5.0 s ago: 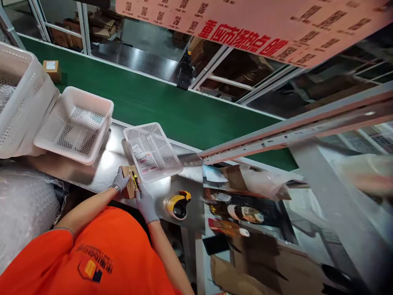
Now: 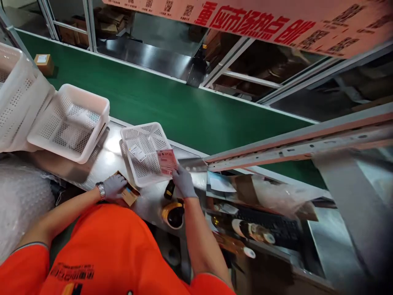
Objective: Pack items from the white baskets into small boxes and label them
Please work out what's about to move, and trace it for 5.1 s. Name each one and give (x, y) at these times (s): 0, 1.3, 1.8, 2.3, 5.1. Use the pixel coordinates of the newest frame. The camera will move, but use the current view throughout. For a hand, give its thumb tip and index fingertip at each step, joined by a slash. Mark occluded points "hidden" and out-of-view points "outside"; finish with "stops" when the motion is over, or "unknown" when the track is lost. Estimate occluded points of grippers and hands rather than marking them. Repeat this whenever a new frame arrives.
flat pink printed packet: (167, 161) (129, 183) (129, 178) (126, 176) hidden
left hand: (122, 198)/(125, 187) (121, 183)/(122, 176) unknown
right hand: (172, 169)/(170, 169) (131, 197)/(128, 189) (131, 188)/(130, 182) (132, 187)/(131, 180) unknown

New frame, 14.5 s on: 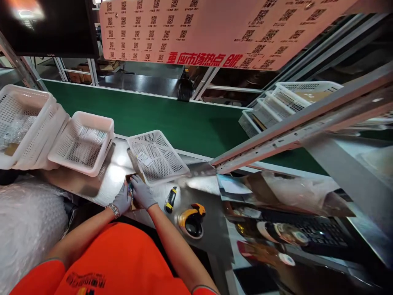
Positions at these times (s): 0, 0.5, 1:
left hand: (130, 196)/(127, 182) (134, 195)/(131, 183) (135, 191)/(135, 182)
right hand: (132, 187)/(128, 180) (135, 208)/(134, 203) (133, 209)/(132, 199)

